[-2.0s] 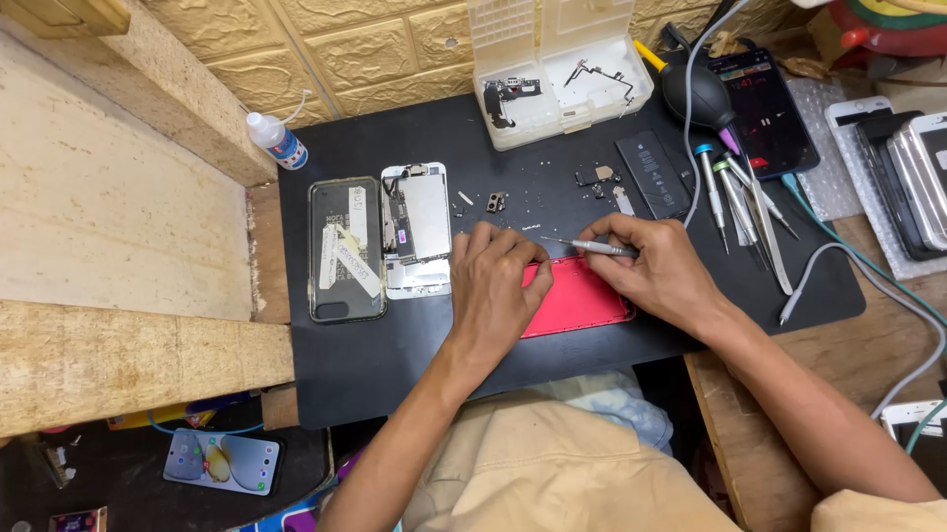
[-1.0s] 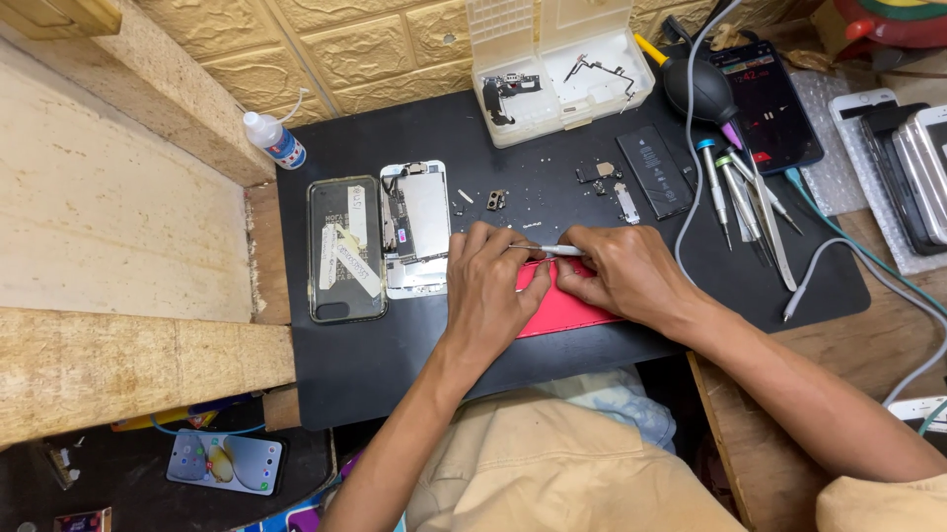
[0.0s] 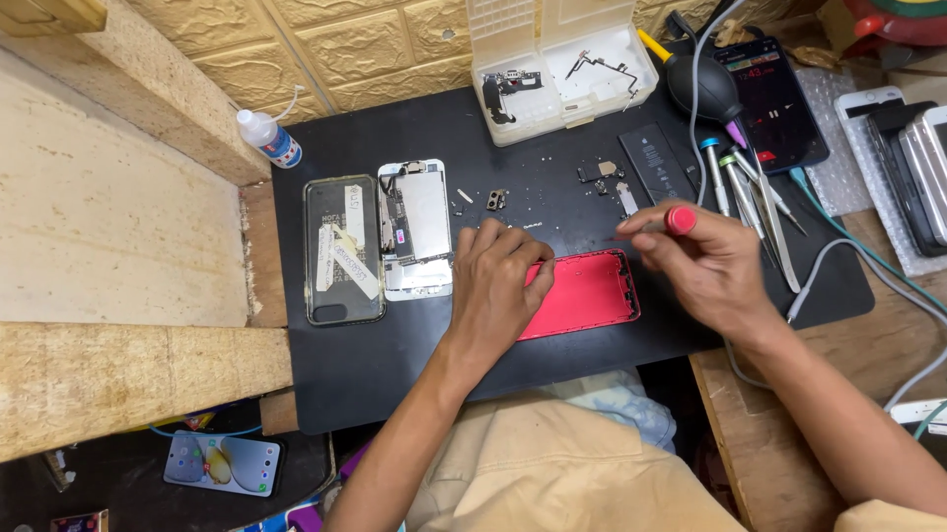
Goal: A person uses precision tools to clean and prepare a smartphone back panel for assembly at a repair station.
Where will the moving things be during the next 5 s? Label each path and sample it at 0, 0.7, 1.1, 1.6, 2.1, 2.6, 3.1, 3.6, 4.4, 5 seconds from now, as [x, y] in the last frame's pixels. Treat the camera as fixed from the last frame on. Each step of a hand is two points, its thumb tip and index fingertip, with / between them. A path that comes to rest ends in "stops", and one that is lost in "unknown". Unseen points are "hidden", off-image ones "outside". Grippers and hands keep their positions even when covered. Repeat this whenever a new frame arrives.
silver precision screwdriver with red cap: [658, 226] [612, 244] [612, 246] [611, 247] [620, 244] [649, 201] [617, 183] [610, 185] [627, 180] [633, 175]
right hand: [633, 236]/[624, 231] [595, 246]/[593, 247] [595, 249]/[594, 252] [595, 250]/[596, 253] [605, 243]/[604, 247] [624, 213]/[636, 184] [597, 203]/[662, 129] [592, 205]/[649, 135] [609, 196]/[677, 125] [614, 190]/[688, 120]

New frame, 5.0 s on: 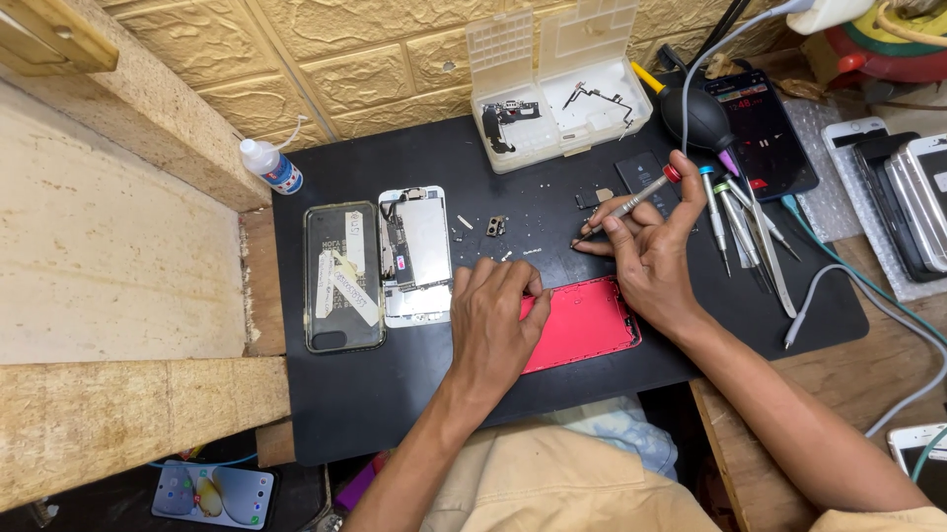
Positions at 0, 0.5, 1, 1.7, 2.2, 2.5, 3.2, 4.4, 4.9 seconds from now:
silver precision screwdriver with red cap: [629, 204] [626, 205] [624, 207] [646, 217] [657, 271] [656, 312] [622, 322] [613, 333] [612, 333]
right hand: [610, 218]/[681, 153] [609, 220]/[676, 154] [608, 220]/[671, 155] [635, 221]/[698, 165] [655, 272]/[694, 253] [657, 315]/[686, 316] [619, 328]/[635, 328] [611, 333]/[614, 339] [608, 335]/[612, 338]

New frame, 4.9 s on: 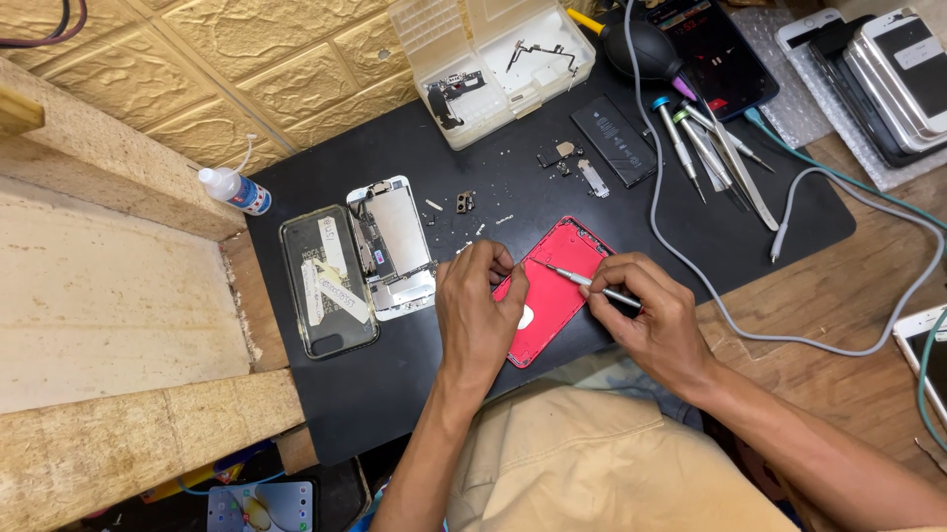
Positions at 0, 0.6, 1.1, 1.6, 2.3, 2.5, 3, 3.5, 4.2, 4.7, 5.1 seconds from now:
silver precision screwdriver with red cap: [592, 284] [584, 288] [577, 285] [577, 283] [577, 281] [578, 282] [578, 281] [579, 282] [580, 284] [625, 222] [592, 143]
right hand: [588, 287]/[592, 289] [579, 289]/[577, 285] [567, 284]/[571, 284] [564, 279]/[574, 281] [565, 275]/[573, 281] [562, 277]/[571, 282] [564, 277]/[573, 283] [564, 275]/[575, 281] [564, 283]/[576, 281] [640, 247]/[618, 209] [579, 160]/[572, 148]

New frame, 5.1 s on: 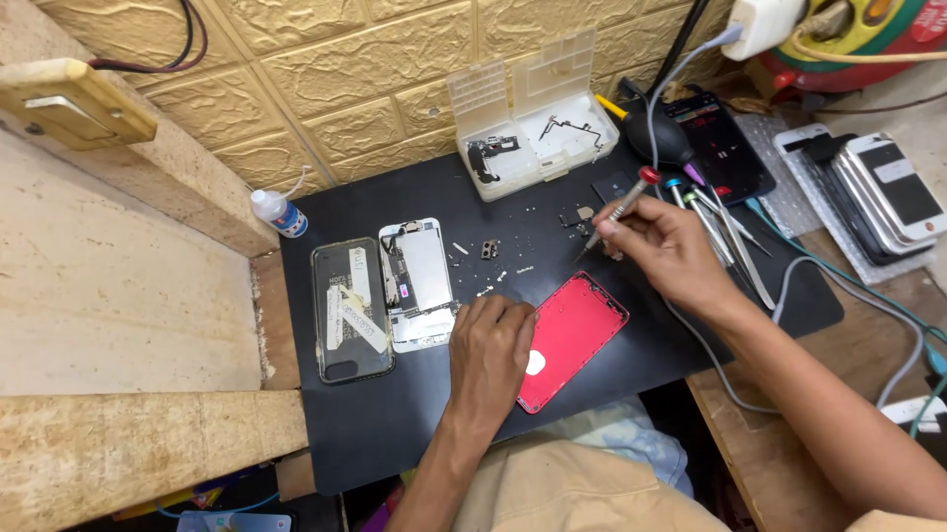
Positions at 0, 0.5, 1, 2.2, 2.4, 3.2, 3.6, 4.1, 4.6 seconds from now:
silver precision screwdriver with red cap: [616, 214] [577, 209] [572, 214] [577, 210] [579, 212] [582, 211] [593, 214] [631, 272] [599, 345]
left hand: [532, 315]/[533, 315] [528, 307]/[530, 310] [528, 306]/[530, 307] [528, 309]/[528, 308] [528, 310]/[528, 309] [532, 314]/[531, 314] [534, 307]/[526, 294] [527, 319]/[522, 310] [519, 326]/[525, 318]
right hand: [602, 228]/[597, 216] [564, 230]/[599, 159] [560, 231]/[585, 169] [560, 226]/[592, 168] [563, 228]/[599, 167] [565, 225]/[605, 163] [577, 224]/[628, 164] [622, 277]/[655, 259] [596, 345]/[594, 344]

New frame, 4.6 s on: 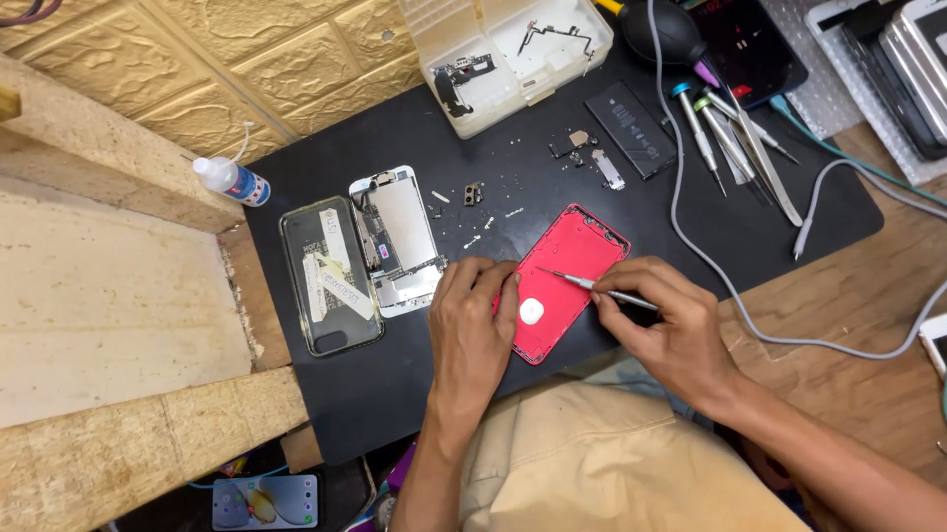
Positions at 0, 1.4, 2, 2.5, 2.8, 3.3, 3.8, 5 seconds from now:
silver precision screwdriver with red cap: [599, 288] [588, 286] [578, 292] stops
right hand: [596, 289]/[593, 288] [587, 288]/[584, 289] [578, 297]/[574, 302] [570, 293]/[570, 285] [563, 295]/[561, 288] [558, 294]/[573, 288] [562, 286]/[576, 285] [554, 290]/[572, 288]

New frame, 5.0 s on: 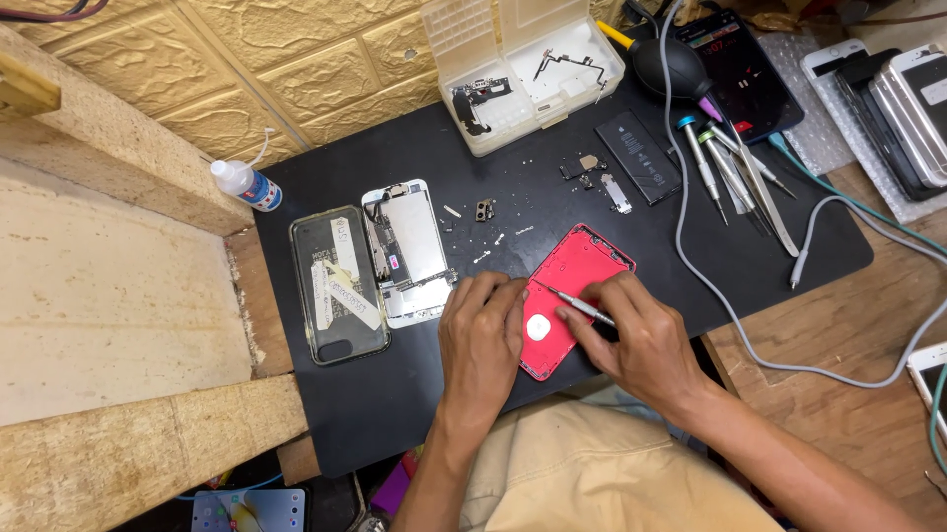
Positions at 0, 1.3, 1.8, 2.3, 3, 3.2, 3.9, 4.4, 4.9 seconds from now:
red phone back panel: [564, 303] [600, 306] [594, 302] [573, 297] [566, 290] stops
silver precision screwdriver with red cap: [584, 307] [654, 233] [620, 224] [603, 267] [602, 261] [632, 223] [613, 183] [564, 205] [555, 204]
left hand: [519, 289]/[528, 285] [554, 346]/[508, 289] [526, 320]/[519, 278] [526, 333]/[475, 281] [540, 347]/[482, 276] stops
right hand: [564, 307]/[581, 305] [612, 265]/[667, 264] [593, 274]/[572, 236] [591, 342]/[570, 264] [595, 338]/[570, 258] [621, 234]/[590, 229] [587, 195]/[600, 209] [550, 225]/[546, 224] [541, 221]/[539, 222]

